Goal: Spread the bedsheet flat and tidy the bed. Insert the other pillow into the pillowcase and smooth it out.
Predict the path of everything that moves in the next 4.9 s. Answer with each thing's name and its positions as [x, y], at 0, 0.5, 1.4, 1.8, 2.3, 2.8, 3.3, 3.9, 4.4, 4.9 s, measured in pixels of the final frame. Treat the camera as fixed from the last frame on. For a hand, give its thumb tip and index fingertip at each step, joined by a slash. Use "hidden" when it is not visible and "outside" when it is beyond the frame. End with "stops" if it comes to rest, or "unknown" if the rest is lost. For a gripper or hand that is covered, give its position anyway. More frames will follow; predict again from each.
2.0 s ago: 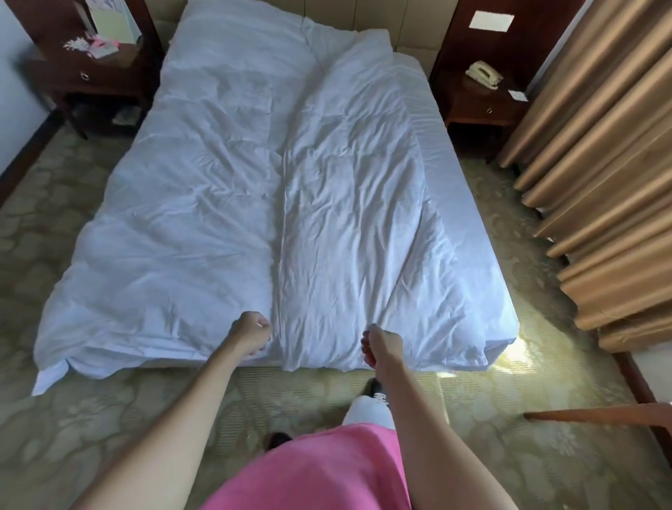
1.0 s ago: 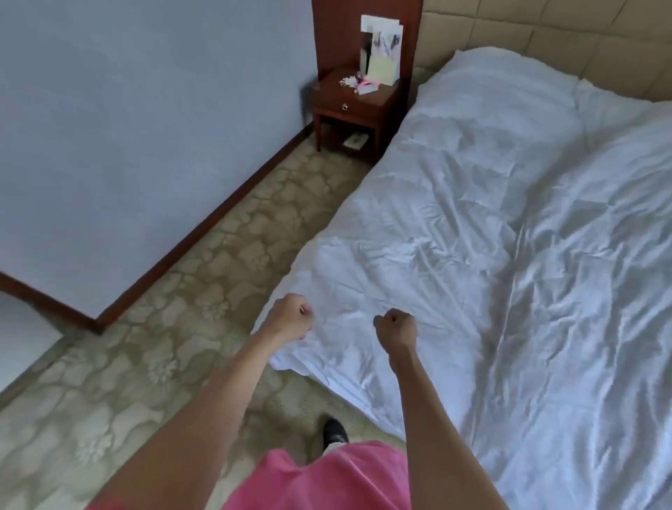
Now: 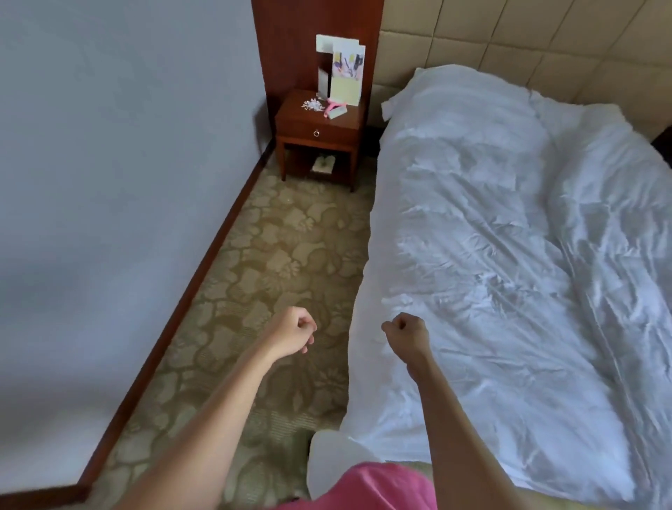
white duvet: [536, 263] [536, 263] [536, 263] [536, 263] [536, 263] [536, 263] [536, 263] [536, 263] [536, 263] [541, 133]
left hand: [307, 322]/[314, 331] [273, 215]/[278, 223] [390, 128]/[389, 132] [417, 118]/[416, 123] [438, 76]/[437, 80] [478, 79]/[475, 82] [486, 73]/[482, 77] [492, 76]/[489, 80] [507, 101]/[525, 97] [526, 122]/[539, 117]
right hand: [391, 330]/[398, 333] [325, 224]/[330, 224] [412, 161]/[414, 155] [438, 152]/[440, 146] [461, 99]/[464, 94] [478, 97]/[479, 89] [485, 87]/[486, 80] [497, 91]/[500, 84] [502, 99]/[517, 103] [535, 131]/[545, 131]

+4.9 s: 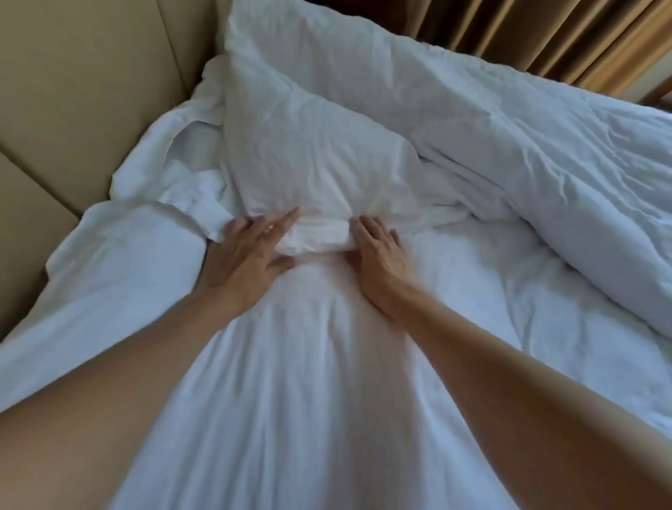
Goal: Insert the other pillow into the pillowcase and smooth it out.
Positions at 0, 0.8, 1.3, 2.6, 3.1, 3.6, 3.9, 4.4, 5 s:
white duvet: [420, 252] [451, 306] [387, 416] outside outside hidden hidden hidden hidden
left hand: [292, 258]/[293, 209] [68, 269]/[107, 237] outside/[26, 462] unknown
right hand: [355, 247]/[353, 215] [204, 320]/[249, 283] outside/[151, 470] unknown

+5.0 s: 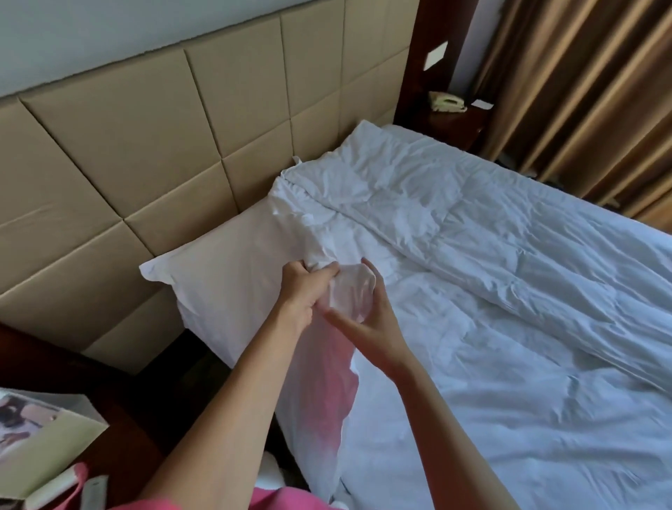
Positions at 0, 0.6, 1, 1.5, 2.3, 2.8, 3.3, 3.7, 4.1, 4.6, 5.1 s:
white duvet: [483, 310] [465, 310] [446, 282] [391, 225] [434, 124] [442, 120] [534, 297] stops
left hand: [339, 267]/[333, 273] [339, 190]/[335, 188] [304, 139]/[304, 134] [283, 61]/[283, 56] [363, 2]/outside [383, 19]/[387, 17] [377, 90]/[380, 90] [314, 131]/[315, 139] [316, 172]/[317, 181] [373, 260]/[373, 270] [537, 482]/[532, 495]
right hand: [324, 310]/[356, 264] [363, 305]/[366, 320] [383, 288]/[376, 304] [449, 131]/[440, 131] [488, 35]/[480, 31] [487, 59]/[476, 68] [452, 133]/[449, 138] [424, 142]/[420, 151] [437, 210]/[434, 216] [513, 365]/[507, 370] outside

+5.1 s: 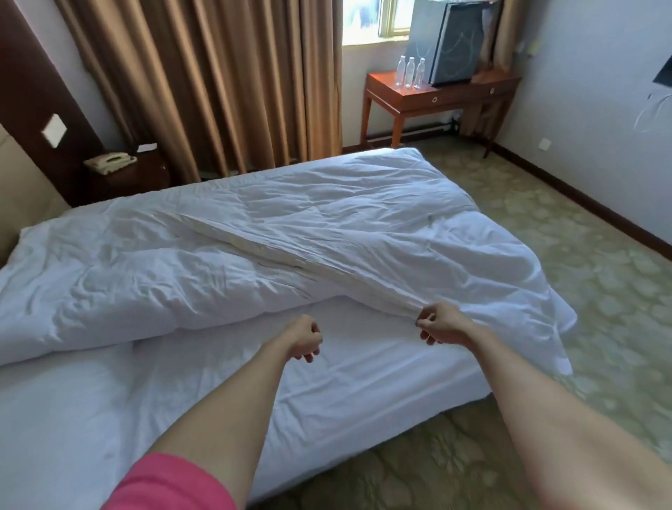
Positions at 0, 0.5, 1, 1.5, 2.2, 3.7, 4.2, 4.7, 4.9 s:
white duvet: [304, 247] [304, 247] [304, 247] [304, 247] [304, 247] [304, 247] [304, 247] [304, 247] [449, 267]
left hand: [314, 336]/[318, 345] [408, 325]/[409, 334] [525, 294]/[525, 304] [542, 300]/[540, 309] [596, 249]/[597, 256] [583, 282]/[585, 285] [582, 316]/[585, 311] [531, 311]/[519, 326] [526, 316]/[516, 332]
right hand: [423, 322]/[420, 330] [526, 327]/[521, 333] [619, 303]/[613, 308] [631, 271]/[625, 277] [656, 222]/[658, 223] [560, 208]/[561, 214] [529, 260]/[532, 269] [494, 310]/[501, 331] [487, 318]/[497, 340]

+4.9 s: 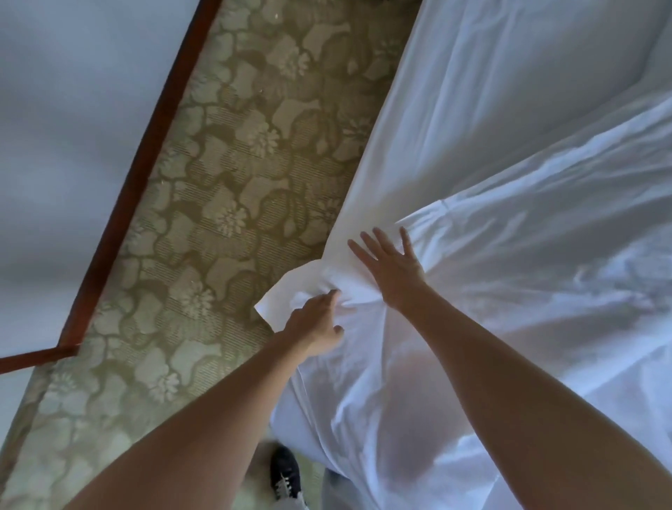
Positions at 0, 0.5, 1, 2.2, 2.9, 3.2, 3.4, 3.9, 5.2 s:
white duvet: [536, 305] [579, 280] outside outside outside outside outside outside [575, 132]
left hand: [338, 324]/[338, 287] [352, 352]/[351, 299] outside/[471, 448] unknown
right hand: [389, 280]/[355, 236] [403, 329]/[395, 312] [541, 487]/[503, 451] unknown

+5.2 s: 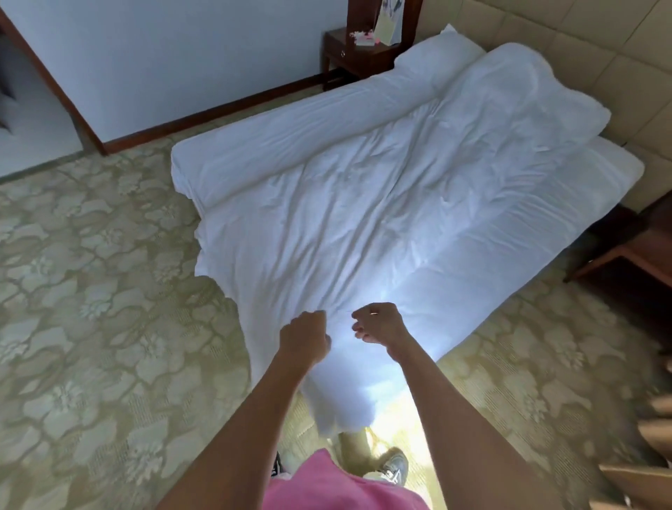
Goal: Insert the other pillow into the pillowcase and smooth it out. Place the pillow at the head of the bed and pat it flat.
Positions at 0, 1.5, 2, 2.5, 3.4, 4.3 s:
white duvet: [383, 200] [383, 200] [383, 200] [383, 200] [383, 200] [556, 93]
left hand: [321, 331]/[320, 326] [665, 214]/[657, 220] outside [658, 135]/[650, 138] [601, 108]/[597, 111] [595, 116]/[595, 118]
right hand: [358, 316]/[353, 321] outside outside outside [609, 109]/[604, 111] [609, 97]/[605, 98]

